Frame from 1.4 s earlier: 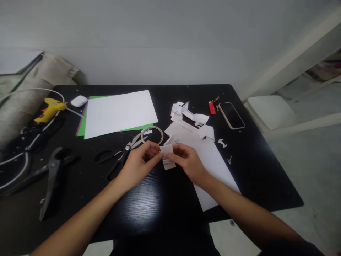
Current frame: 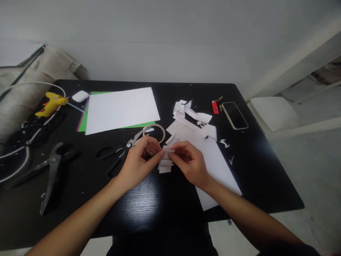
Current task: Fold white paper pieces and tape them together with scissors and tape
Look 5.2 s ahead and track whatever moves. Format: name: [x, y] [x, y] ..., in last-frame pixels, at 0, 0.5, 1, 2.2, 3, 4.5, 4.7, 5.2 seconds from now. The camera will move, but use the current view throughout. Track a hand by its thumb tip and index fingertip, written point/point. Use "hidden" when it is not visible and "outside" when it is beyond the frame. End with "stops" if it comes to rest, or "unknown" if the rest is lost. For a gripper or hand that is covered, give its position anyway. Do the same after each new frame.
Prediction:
left hand: [163, 151]/[159, 148] [162, 153]/[164, 148] [162, 153]/[164, 155] [163, 152]/[160, 145] [166, 153]/[164, 151] [165, 154]/[164, 155] [167, 154]/[162, 152] [165, 151]/[162, 156]

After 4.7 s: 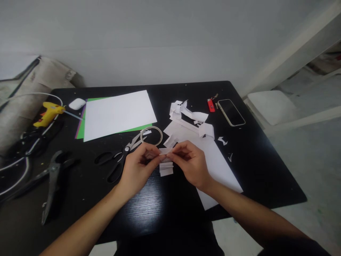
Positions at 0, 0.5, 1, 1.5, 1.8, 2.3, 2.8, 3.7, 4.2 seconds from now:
right hand: [166, 154]/[173, 152] [165, 156]/[172, 149] [165, 155]/[167, 155] [165, 154]/[167, 156] [166, 155]/[167, 156] [166, 155]/[166, 158] [167, 154]/[170, 151] [165, 158]/[165, 152] [164, 158]/[164, 159]

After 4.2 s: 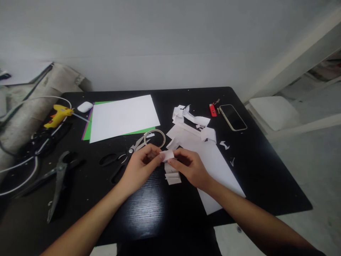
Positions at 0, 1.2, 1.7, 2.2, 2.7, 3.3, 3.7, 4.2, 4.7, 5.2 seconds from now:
pleated white paper strip: [171, 167] [177, 159] [178, 163] stops
black-handled scissors: [125, 156] [99, 165] [145, 169] [147, 168] [148, 168] [148, 169] [147, 169] [147, 166] [146, 167] [149, 170]
left hand: [165, 154]/[163, 157] [106, 177]/[97, 169] [143, 179]/[137, 173] [146, 178]/[139, 172] [146, 178]/[140, 173] [145, 178]/[139, 175] [143, 178]/[137, 178] [145, 178]/[134, 179] [147, 179]/[137, 176] [146, 181]/[139, 179]
right hand: [167, 160]/[167, 161] [175, 152]/[173, 156] [174, 155]/[172, 158] [172, 157]/[170, 160] [171, 158]/[169, 160] [171, 158]/[169, 160] [171, 158]/[169, 161] [171, 157]/[170, 160] stops

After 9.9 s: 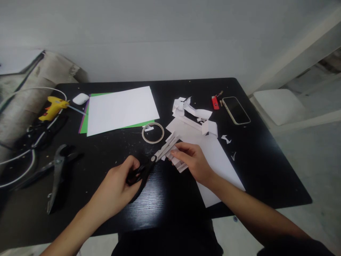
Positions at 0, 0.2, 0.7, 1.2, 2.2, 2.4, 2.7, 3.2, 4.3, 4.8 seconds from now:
pleated white paper strip: [177, 159] [177, 159] [177, 159] [176, 159] [175, 155] [175, 153] [176, 152] [170, 157] [165, 153] [165, 155]
black-handled scissors: [147, 165] [147, 165] [147, 165] [147, 166] [115, 151] stops
left hand: [145, 175]/[138, 174] [144, 175]/[138, 175] [144, 175]/[138, 175] [144, 176]/[137, 178] [111, 159]/[105, 160] [112, 159]/[106, 162] [113, 158]/[107, 159] [168, 147]/[166, 145] [167, 150]/[163, 152] [168, 153]/[164, 158]
right hand: [171, 151]/[167, 153] [171, 151]/[167, 153] [171, 151]/[167, 153] [171, 151]/[168, 155] [171, 150]/[170, 139] [171, 153]/[173, 141] [171, 147]/[175, 139] [169, 154]/[174, 140] [168, 150]/[171, 141] [165, 153]/[168, 144]

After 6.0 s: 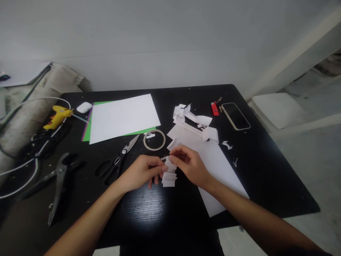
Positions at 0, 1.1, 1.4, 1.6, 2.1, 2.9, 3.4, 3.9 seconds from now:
pleated white paper strip: [169, 172] [174, 179] [172, 175] stops
left hand: [170, 167]/[164, 175] [173, 178]/[172, 174] [162, 167]/[170, 159] [154, 165]/[164, 159] [159, 160]/[164, 158] [160, 153]/[161, 155] [164, 136]/[162, 139] [161, 153]/[161, 151]
right hand: [169, 158]/[171, 156] [182, 150]/[179, 142] [178, 153]/[175, 140] [178, 152]/[175, 142] [178, 151]/[197, 156] [177, 150]/[196, 155] [179, 149]/[196, 155] [171, 161]/[189, 162]

